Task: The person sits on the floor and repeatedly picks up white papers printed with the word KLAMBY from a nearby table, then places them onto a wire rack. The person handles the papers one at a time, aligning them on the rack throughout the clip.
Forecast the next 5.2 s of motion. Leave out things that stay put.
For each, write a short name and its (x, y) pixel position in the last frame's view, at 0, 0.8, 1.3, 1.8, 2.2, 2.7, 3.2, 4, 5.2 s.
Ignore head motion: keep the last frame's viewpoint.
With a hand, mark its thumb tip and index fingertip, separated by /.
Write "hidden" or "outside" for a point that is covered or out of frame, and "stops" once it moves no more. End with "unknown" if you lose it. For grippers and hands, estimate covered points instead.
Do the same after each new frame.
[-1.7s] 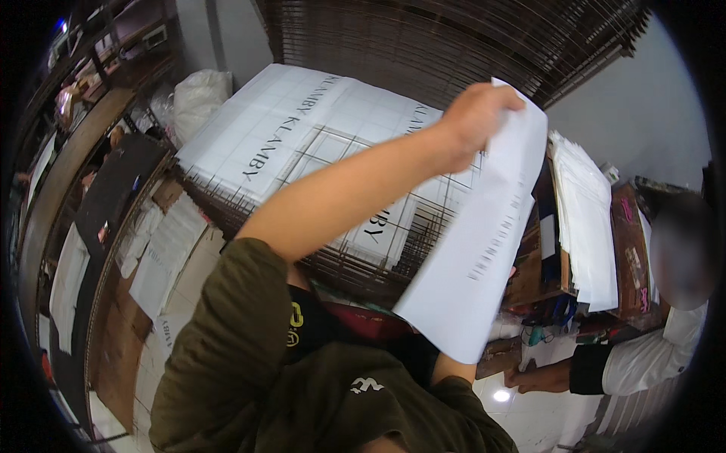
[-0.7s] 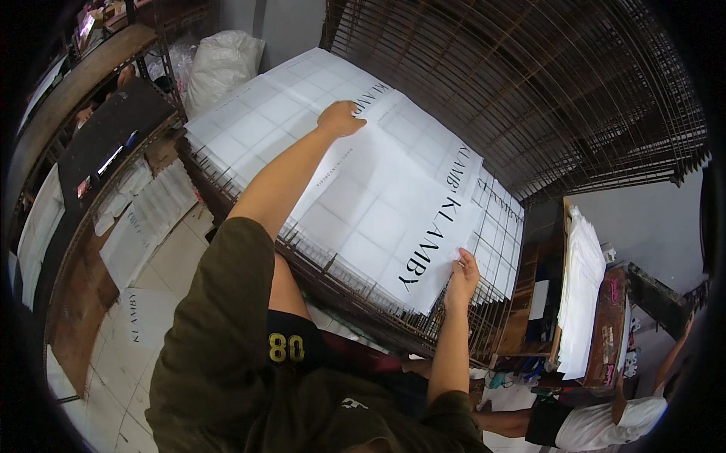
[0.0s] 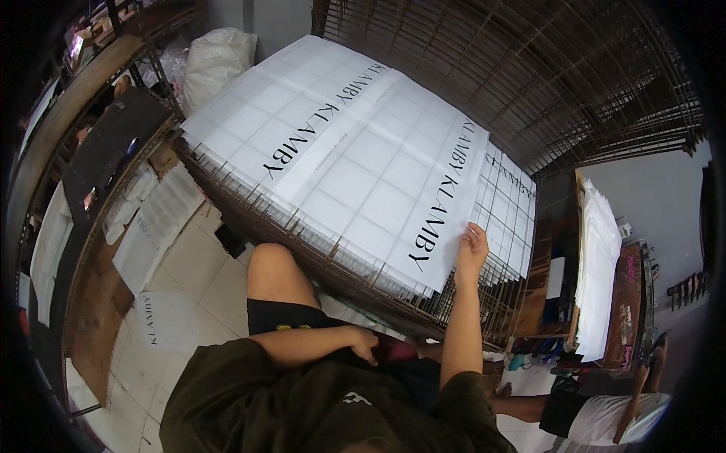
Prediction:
white KLAMBY printed sheet: (380, 210) (390, 205) (379, 204) (383, 201) (413, 212) stops
white KLAMBY printed sheet: hidden hidden hidden hidden hidden (652, 342) (652, 342) (578, 330) (560, 159)
left hand: (378, 367)/(366, 355) (382, 360)/(368, 350) (385, 358)/(371, 351) (384, 357)/(375, 348) (378, 353)/(366, 345) (376, 344)/(360, 336) (404, 360)/(392, 355) (578, 332)/(574, 332) (549, 91)/(545, 97)
right hand: (462, 237)/(468, 225) (458, 240)/(461, 231) (458, 240)/(461, 233) (456, 239)/(461, 231) (495, 293)/(501, 286) (582, 363)/(580, 359) (617, 340)/(610, 334) (541, 385)/(539, 370) (623, 186)/(616, 176)

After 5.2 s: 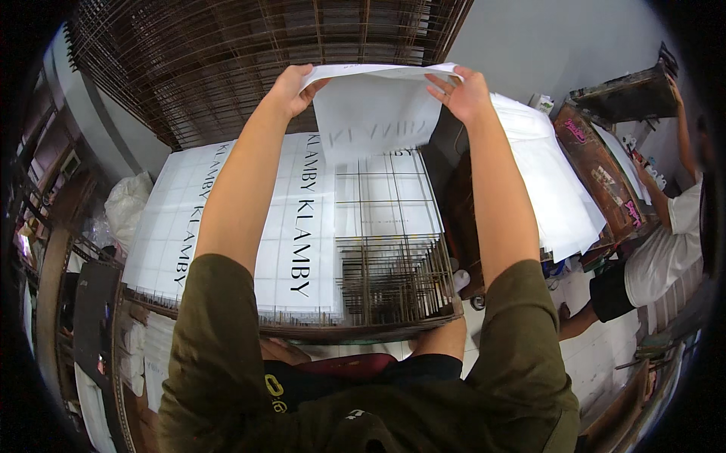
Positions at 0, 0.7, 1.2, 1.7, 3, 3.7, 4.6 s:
white KLAMBY printed sheet: (377, 108) (378, 182) (379, 185) (383, 184) stops
white KLAMBY printed sheet: (622, 161) (622, 161) (622, 161) (622, 161) (622, 161) (622, 161) (556, 220)
hinged wire rack shelf: (261, 51) (261, 51) (261, 51) (261, 51) (261, 51) (309, 22) (309, 226)
left hand: (311, 67)/(317, 73) (332, 202)/(324, 191) (337, 206)/(328, 194) (341, 205)/(329, 190) (333, 59)/(326, 19) outside (342, 330)/(331, 306)
right hand: (458, 71)/(449, 68) (437, 204)/(434, 204) (440, 202)/(441, 197) (445, 207)/(447, 202) (475, 231)/(481, 217) (604, 248)/(588, 239) (577, 255)/(569, 238)

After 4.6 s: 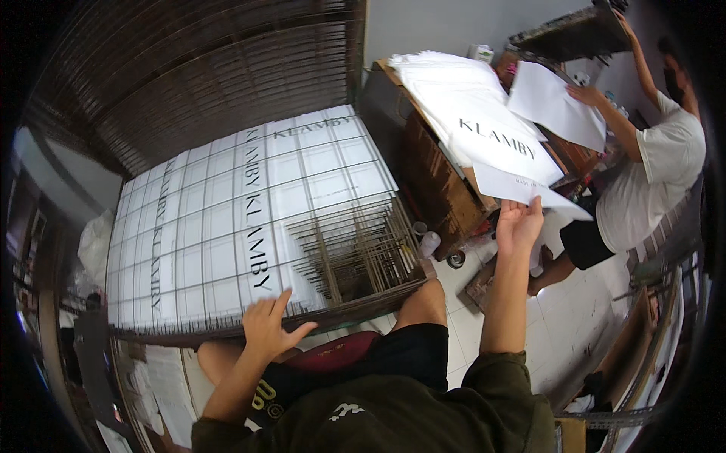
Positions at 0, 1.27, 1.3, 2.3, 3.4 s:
white KLAMBY printed sheet: (510, 164) (173, 306) (160, 311) (143, 360) (146, 193)
hinged wire rack shelf: (255, 221) (103, 310) stops
left hand: (310, 318)/(293, 296) (55, 311)/(66, 297) (49, 317)/(60, 303) (185, 448)/(187, 438) (237, 385)/(223, 385)
right hand: (542, 196)/(530, 180) (249, 233)/(237, 226) (234, 253)/(223, 243) (70, 302)/(65, 313) (171, 200)/(174, 185)

